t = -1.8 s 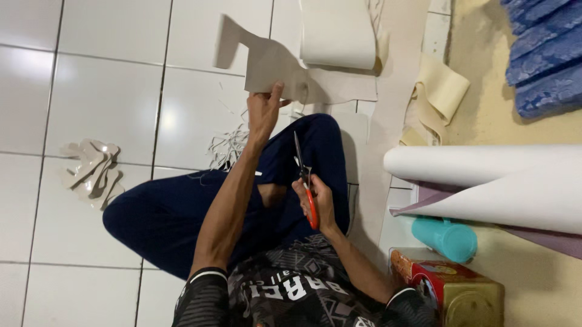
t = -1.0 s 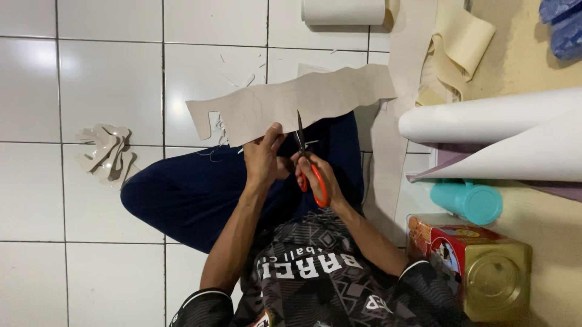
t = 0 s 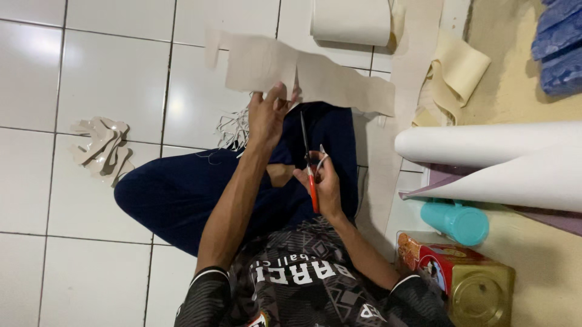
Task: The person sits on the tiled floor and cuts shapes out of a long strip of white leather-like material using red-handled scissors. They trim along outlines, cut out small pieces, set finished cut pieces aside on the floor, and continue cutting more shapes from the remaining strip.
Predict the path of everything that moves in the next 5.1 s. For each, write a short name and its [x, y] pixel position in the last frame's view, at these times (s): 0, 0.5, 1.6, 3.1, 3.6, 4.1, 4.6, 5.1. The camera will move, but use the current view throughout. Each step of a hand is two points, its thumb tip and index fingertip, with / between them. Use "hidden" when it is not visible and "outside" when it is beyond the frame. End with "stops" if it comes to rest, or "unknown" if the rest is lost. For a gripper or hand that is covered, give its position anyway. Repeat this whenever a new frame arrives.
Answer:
red-handled scissors: [308, 160] [323, 154] [330, 145] [341, 153] [308, 146] [307, 143] [311, 147] [314, 141]
long white leather-like strip: [298, 74] [289, 72] [301, 72] [294, 80] [307, 98] [307, 104] [333, 71] [341, 88]
left hand: [277, 86]/[279, 83] [264, 81]/[263, 78] [282, 88]/[286, 89] [275, 92]/[276, 87] [279, 121]/[280, 116] [278, 129]/[279, 122] [287, 114]/[275, 92] [295, 116]/[293, 86]
right hand: [297, 170]/[308, 154] [319, 171]/[335, 157] [330, 148]/[335, 142] [338, 170]/[349, 144] [310, 154]/[299, 160] [310, 150]/[302, 161] [310, 154]/[306, 164] [310, 151]/[307, 156]

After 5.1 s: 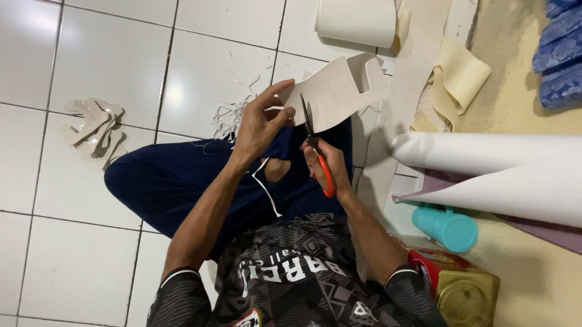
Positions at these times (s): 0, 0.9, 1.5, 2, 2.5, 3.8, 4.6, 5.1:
red-handled scissors: [311, 138] [314, 144] [309, 146] [305, 151] [308, 150] [309, 166] [291, 142] [283, 165]
long white leather-like strip: [341, 86] [337, 92] [333, 84] [322, 83] [323, 83] [304, 91] [297, 90] [284, 89]
left hand: [293, 111]/[293, 80] [291, 112]/[292, 106] [289, 120]/[288, 116] [287, 117]/[284, 101] [291, 124]/[288, 102] [271, 113]/[271, 106] [272, 126]/[269, 119] [234, 111]/[237, 111]
right hand: [306, 148]/[303, 152] [302, 150]/[301, 155] [305, 150]/[300, 162] [300, 158]/[297, 167] [297, 150]/[293, 156] [290, 150]/[286, 158] [287, 150]/[284, 163] [272, 160]/[268, 166]

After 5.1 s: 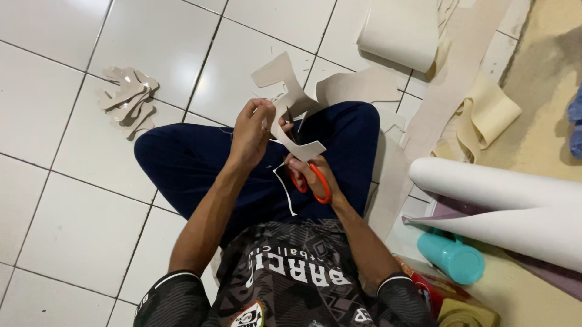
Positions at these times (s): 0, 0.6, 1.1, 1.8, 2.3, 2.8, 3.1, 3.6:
red-handled scissors: [304, 166] [303, 142] [304, 144] [319, 140] [330, 131] [303, 144] stops
long white leather-like strip: [323, 93] [313, 91] [301, 95] stops
U-shaped white leather-like piece: hidden [256, 151] [257, 160] [296, 165] [268, 145] [246, 105] [247, 107] [251, 111]
left hand: [268, 105]/[270, 106] [264, 109]/[262, 108] [277, 114]/[276, 109] [292, 136]/[291, 135] [296, 133]/[296, 128] [280, 114]/[267, 81] [282, 116]/[271, 84] [276, 109]/[273, 95]
right hand: [295, 159]/[289, 165] [295, 150]/[297, 162] [300, 156]/[297, 154] [312, 145]/[300, 153] [306, 139]/[311, 131] [297, 154]/[294, 144] [297, 153]/[292, 144] [298, 154]/[296, 157]

